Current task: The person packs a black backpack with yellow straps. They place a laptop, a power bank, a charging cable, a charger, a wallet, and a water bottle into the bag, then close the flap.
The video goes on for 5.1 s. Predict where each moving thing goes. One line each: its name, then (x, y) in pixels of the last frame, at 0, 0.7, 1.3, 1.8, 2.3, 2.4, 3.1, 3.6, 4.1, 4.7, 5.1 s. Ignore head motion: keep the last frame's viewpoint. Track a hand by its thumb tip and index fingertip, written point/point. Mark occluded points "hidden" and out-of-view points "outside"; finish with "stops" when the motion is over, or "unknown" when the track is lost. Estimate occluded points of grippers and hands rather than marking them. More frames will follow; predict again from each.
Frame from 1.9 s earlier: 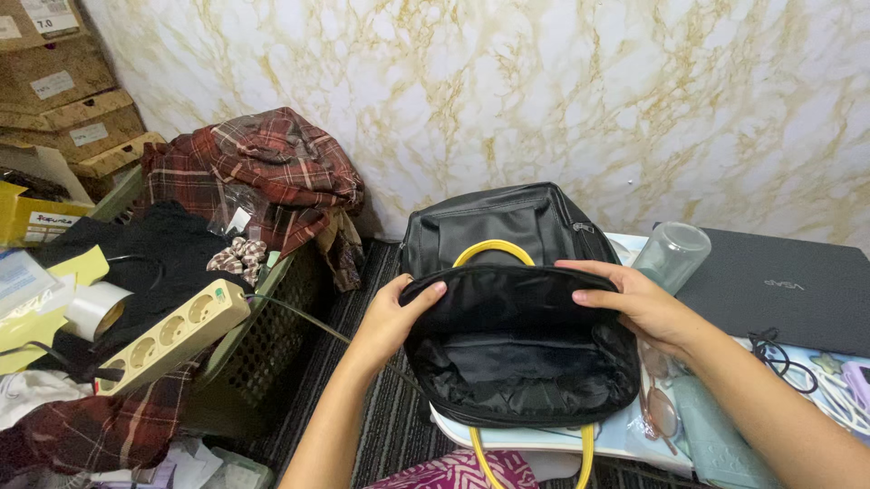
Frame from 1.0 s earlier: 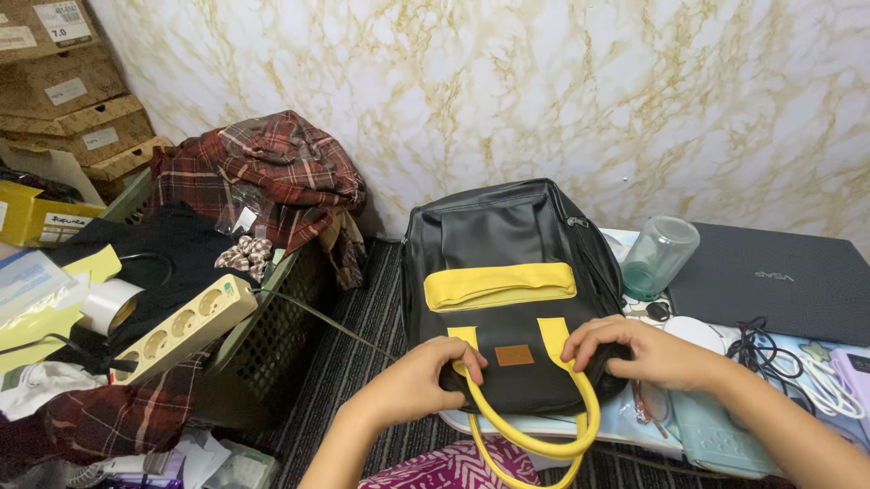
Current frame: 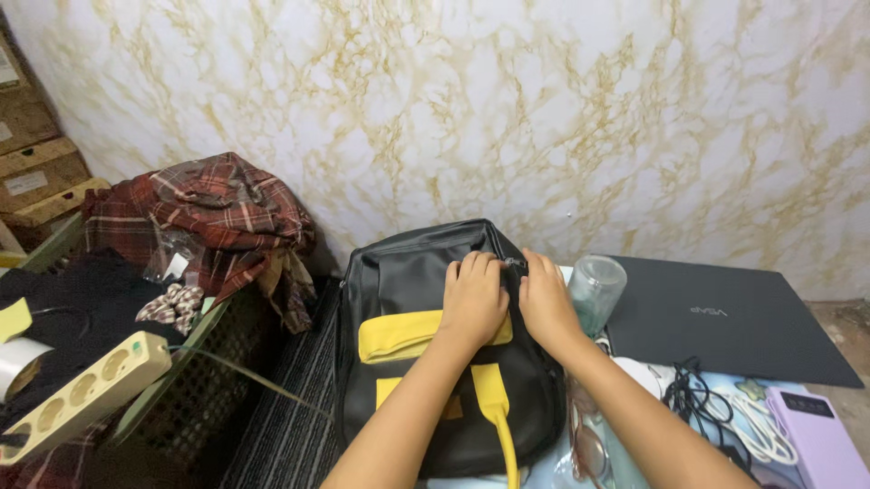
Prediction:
left hand: (502, 287)/(503, 263) (494, 303)/(494, 259) (491, 306)/(491, 263) (491, 320)/(495, 285) (500, 316)/(501, 283) (500, 316)/(501, 286) (514, 346)/(519, 316) (519, 349)/(520, 319) (528, 375)/(529, 341) (526, 394)/(544, 371) (523, 417)/(541, 399)
right hand: (525, 277)/(527, 249) (514, 273)/(515, 266) (516, 294)/(518, 291) (519, 291)/(521, 288) (534, 330)/(525, 317) (532, 331)/(533, 322) (540, 333)/(542, 328) (551, 357)/(549, 347) (564, 375)/(563, 366) (576, 424)/(580, 423) (576, 443)/(583, 440)

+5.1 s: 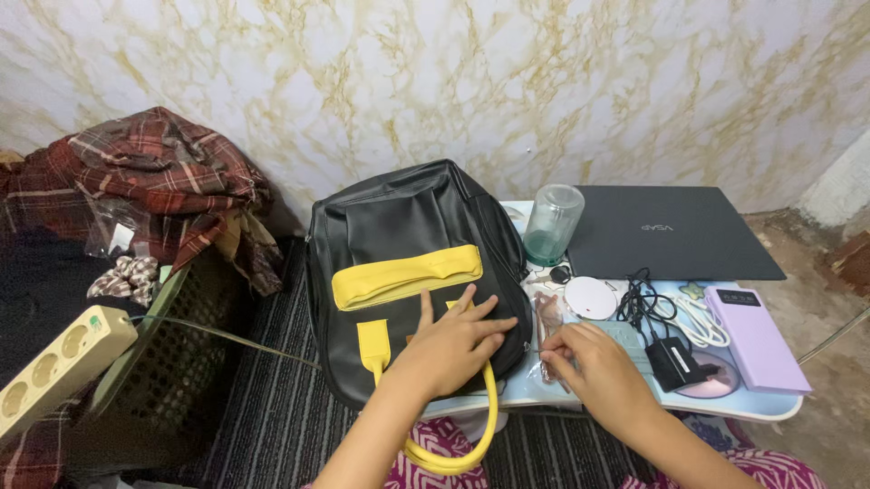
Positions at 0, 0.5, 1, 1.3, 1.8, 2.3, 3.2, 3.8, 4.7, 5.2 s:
left hand: (498, 340)/(513, 324) (486, 346)/(503, 332) (485, 354)/(496, 328) (390, 404)/(412, 397) (365, 336)/(367, 301) (379, 341)/(373, 298) (485, 408)/(490, 398) (457, 418)/(449, 404) (379, 419)/(381, 405) (365, 412)/(366, 398)
right hand: (547, 356)/(554, 353) (521, 396)/(526, 388) (511, 394)/(511, 377) (507, 378)/(481, 363) (474, 322)/(472, 292) (465, 337)/(443, 300) (468, 344)/(449, 296) (460, 344)/(454, 303) (437, 347)/(445, 300) (381, 368)/(369, 316)

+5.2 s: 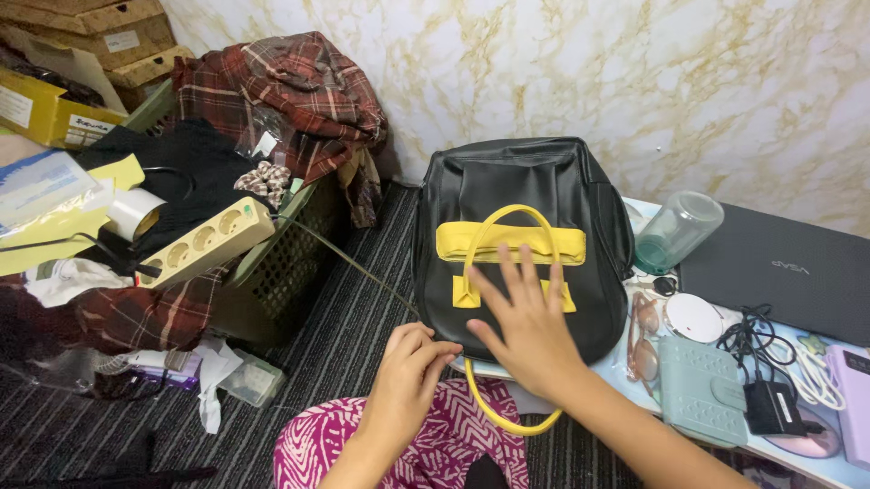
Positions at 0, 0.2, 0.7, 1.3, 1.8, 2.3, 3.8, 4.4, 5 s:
left hand: (451, 359)/(455, 347) (449, 358)/(452, 347) (410, 322)/(416, 314) (404, 298)/(400, 286) (408, 299)/(400, 290) (444, 317)/(423, 285) (433, 272)/(421, 245) (429, 233)/(419, 217) (426, 233)/(422, 216)
right hand: (473, 324)/(475, 272) (459, 328)/(458, 275) (462, 327)/(460, 276) (458, 321)/(448, 270) (412, 304)/(418, 295) (423, 281)/(428, 279) (426, 208)/(431, 201) (430, 201)/(432, 197) (428, 175)/(430, 175)

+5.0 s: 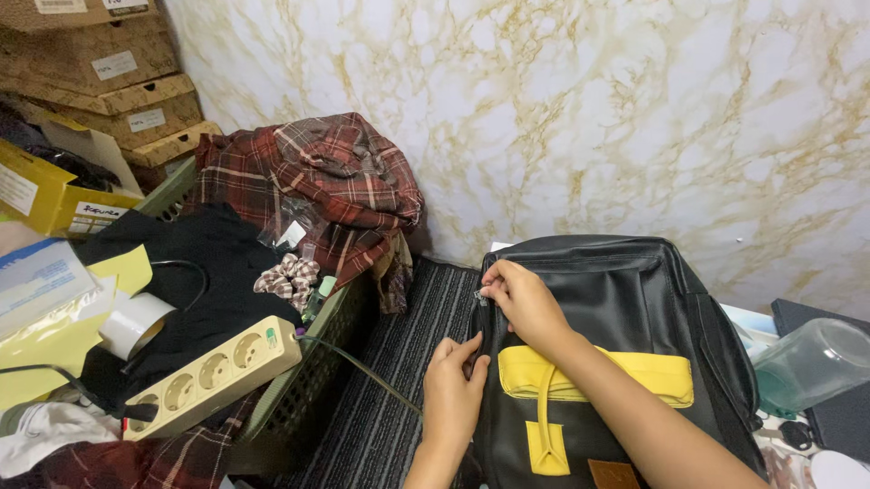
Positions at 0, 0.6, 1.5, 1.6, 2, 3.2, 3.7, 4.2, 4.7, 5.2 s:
black backpack with yellow straps: (602, 374) (595, 379) (609, 399) (605, 399) (613, 400) stops
left hand: (485, 359)/(479, 334) (556, 390)/(538, 372) outside outside/(627, 473) outside/(620, 473) outside outside outside outside outside
right hand: (486, 286)/(487, 285) (629, 363)/(627, 348) outside outside/(658, 476) outside/(672, 474) outside outside outside outside outside

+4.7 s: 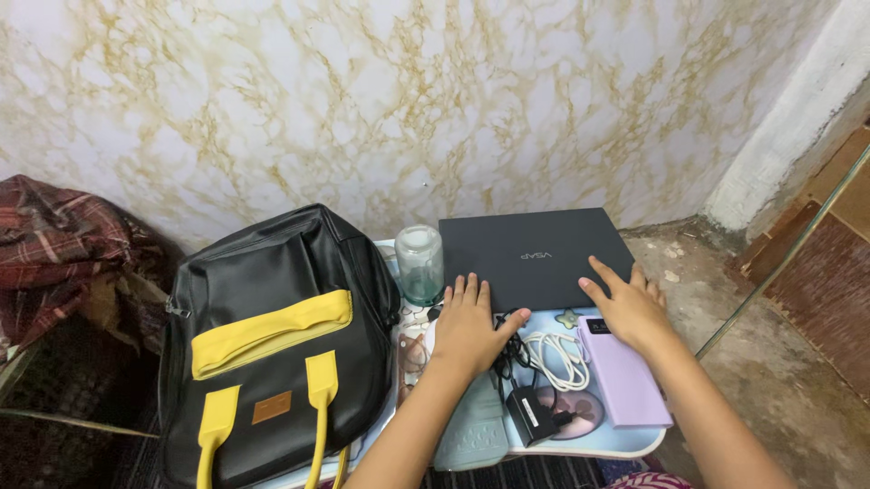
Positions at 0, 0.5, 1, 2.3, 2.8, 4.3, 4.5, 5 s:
black backpack with yellow straps: (277, 341) (277, 341) (277, 341) (277, 341) (275, 345) (315, 329) stops
left hand: (527, 314)/(479, 279) (529, 316)/(479, 281) (530, 316)/(480, 284) (270, 376)/(267, 342) (194, 402)/(190, 378) (186, 320)/(183, 314) (181, 318)/(181, 315) (179, 337)/(183, 333)
right hand: (581, 284)/(591, 259) (584, 285)/(591, 267) (584, 284)/(592, 270) (401, 343)/(409, 292) (270, 380)/(273, 328) (212, 324)/(196, 296) stops

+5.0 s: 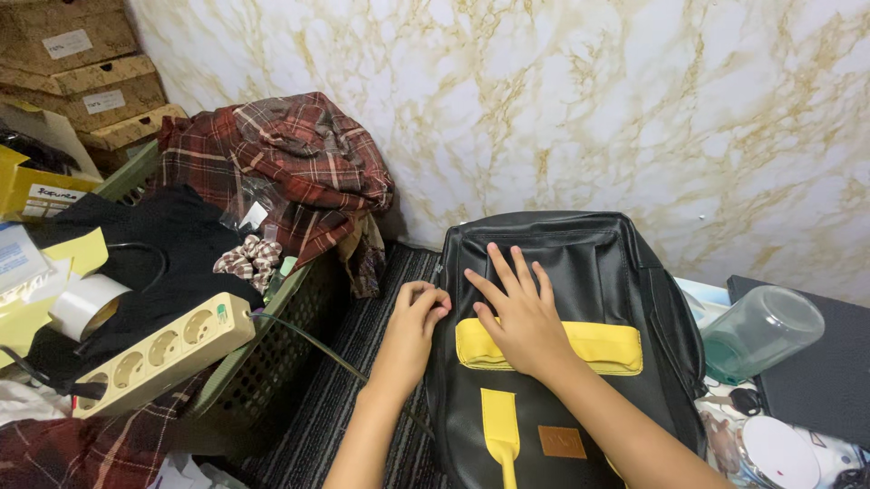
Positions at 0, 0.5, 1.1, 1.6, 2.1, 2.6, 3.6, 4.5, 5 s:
left hand: (444, 308)/(445, 305) (443, 304)/(433, 283) (435, 302)/(436, 285) (433, 296)/(434, 281) (431, 315)/(425, 327) (429, 310)/(425, 320) (436, 345)/(438, 351) (425, 417)/(443, 400) (439, 415)/(433, 401)
right hand: (477, 308)/(469, 272) (452, 319)/(447, 287) (448, 301)/(452, 294) (446, 334)/(452, 330) (445, 324)/(453, 320) (449, 386)/(453, 382) (450, 416)/(455, 413) (455, 363)/(439, 343) (455, 360)/(439, 341)

